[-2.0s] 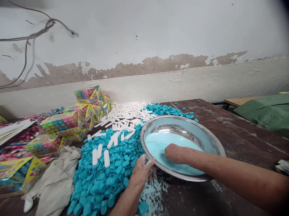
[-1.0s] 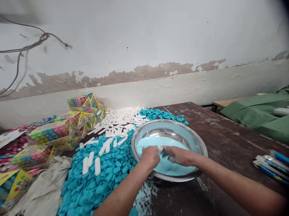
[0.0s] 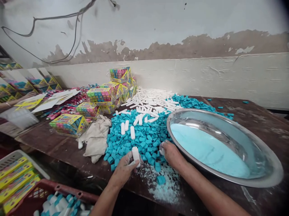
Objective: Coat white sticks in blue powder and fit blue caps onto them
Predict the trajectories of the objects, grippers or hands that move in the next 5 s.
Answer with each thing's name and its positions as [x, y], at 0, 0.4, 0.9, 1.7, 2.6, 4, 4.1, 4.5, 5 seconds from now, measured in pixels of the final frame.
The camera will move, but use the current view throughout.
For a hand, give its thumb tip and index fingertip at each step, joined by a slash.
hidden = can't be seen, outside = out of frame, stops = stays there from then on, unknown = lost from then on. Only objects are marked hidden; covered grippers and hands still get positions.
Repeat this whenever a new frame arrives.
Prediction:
white plastic stick: [136, 156] [136, 159] [152, 171] [156, 177] [150, 172] hidden hidden hidden hidden
white plastic stick: [167, 155] [167, 155] [167, 155] [167, 155] [167, 155] [167, 155] [167, 155] [181, 150] [203, 143]
blue cap: hidden [157, 167] [158, 162] [161, 175] [153, 165] hidden hidden hidden hidden
left hand: [140, 159]/[141, 160] [140, 162]/[141, 163] [153, 180]/[155, 181] [156, 179]/[156, 179] [163, 182]/[159, 180] outside unknown
right hand: [160, 149]/[158, 151] [163, 161]/[159, 159] [161, 162]/[163, 163] [165, 176]/[163, 177] [165, 180]/[162, 178] [174, 172]/[170, 169] [175, 166]/[169, 163] [170, 159]/[164, 157] [208, 144]/[205, 147]

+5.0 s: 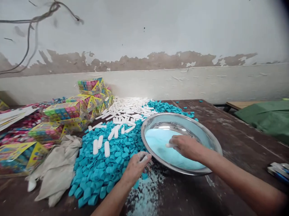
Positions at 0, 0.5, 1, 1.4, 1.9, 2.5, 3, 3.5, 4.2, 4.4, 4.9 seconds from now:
white plastic stick: [171, 145] [163, 153] [164, 152] [164, 151] [161, 151] [171, 147] [167, 144] [90, 173] [100, 186] [109, 189] [119, 192]
blue cap: hidden hidden hidden hidden hidden hidden hidden hidden [125, 171] [123, 179] [131, 181]
left hand: [151, 155]/[151, 161] [155, 151]/[153, 156] [154, 151]/[153, 157] [155, 151]/[153, 157] [154, 151]/[152, 159] [172, 151]/[171, 151] [169, 147]/[169, 145] [98, 168]/[101, 169] [105, 183]/[110, 183] [114, 189]/[118, 186] [125, 196]/[124, 199]
right hand: [174, 145]/[173, 148] [167, 156]/[164, 159] [172, 152]/[172, 155] [168, 155]/[165, 154] [168, 155]/[165, 156] [180, 149]/[172, 149] [177, 150]/[171, 143] [137, 179]/[131, 180] [126, 170]/[127, 169] [124, 179]/[124, 176] [131, 185]/[131, 181]

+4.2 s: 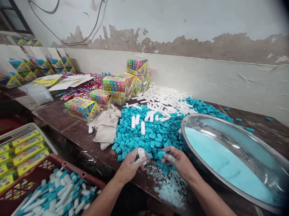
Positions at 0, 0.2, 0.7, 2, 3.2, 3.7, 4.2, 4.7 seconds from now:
white plastic stick: [142, 156] [150, 163] [157, 170] [159, 173] [162, 178] [147, 165] [154, 169] [159, 174]
blue cap: [161, 155] [162, 161] [170, 167] [166, 171] [168, 175] [151, 160] [156, 163] [165, 170]
blue cap: hidden hidden hidden hidden hidden hidden [166, 168] [179, 171]
left hand: [147, 157]/[149, 158] [155, 165]/[157, 165] [163, 177]/[160, 178] [160, 177]/[158, 174] [166, 177]/[163, 181] [155, 167]/[151, 168] [166, 172]/[163, 176] [166, 176]/[162, 179]
right hand: [164, 155]/[163, 154] [164, 162]/[161, 159] [171, 170]/[169, 167] [171, 176]/[165, 171] [172, 176]/[171, 177] [173, 170]/[169, 169] [170, 171]/[173, 175] [180, 174]/[178, 175]

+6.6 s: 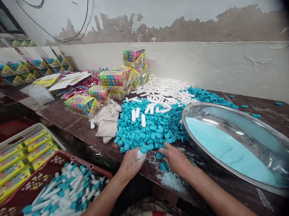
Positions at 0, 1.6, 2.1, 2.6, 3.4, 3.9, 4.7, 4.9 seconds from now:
white plastic stick: [140, 155] [158, 171] hidden hidden hidden hidden hidden hidden
white plastic stick: [144, 121] [144, 121] [144, 121] [145, 117] [225, 144] [200, 142] [204, 142] [205, 142]
blue cap: [144, 149] [164, 167] hidden hidden hidden hidden hidden hidden
steel bowl of blue powder: [238, 145] [238, 145] [238, 145] [238, 145] [238, 145] [247, 146] stops
left hand: [146, 154]/[144, 158] [160, 173]/[158, 170] [76, 181]/[75, 169] [146, 123]/[144, 120] [196, 139]/[188, 144] [202, 138]/[195, 142] stops
right hand: [165, 156]/[160, 154] [164, 169]/[168, 169] unknown

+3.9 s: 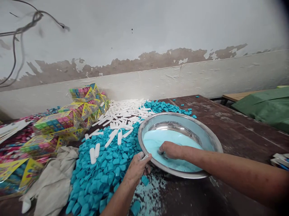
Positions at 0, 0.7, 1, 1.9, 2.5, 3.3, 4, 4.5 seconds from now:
white plastic stick: [161, 152] [163, 151] [163, 151] [162, 144] [165, 141] [114, 173] [113, 203] [132, 208]
blue cap: hidden hidden hidden hidden hidden [129, 214] [131, 207] [140, 200]
left hand: [152, 154]/[151, 159] [152, 154]/[152, 159] [152, 154]/[151, 159] [154, 150]/[153, 149] [165, 145]/[165, 143] [120, 174]/[121, 174] [118, 207]/[121, 206] outside
right hand: [167, 154]/[163, 156] [163, 155]/[160, 158] [169, 151]/[165, 152] [167, 149]/[165, 148] [178, 145]/[167, 140] [156, 184]/[150, 185] [140, 205]/[135, 204] [143, 198]/[141, 200]

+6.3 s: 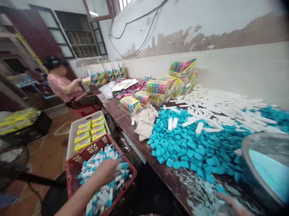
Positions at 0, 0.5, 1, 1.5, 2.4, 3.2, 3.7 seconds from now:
white plastic stick: [170, 124] [171, 124] [181, 141] [266, 201] [277, 197] outside outside
steel bowl of blue powder: [270, 174] [270, 174] [270, 174] [270, 174] outside outside outside
left hand: [121, 173]/[122, 166] [172, 125]/[170, 123] [186, 143]/[186, 139] outside/[272, 199] [283, 188]/[264, 183] [283, 188]/[264, 183] [276, 185]/[253, 177]

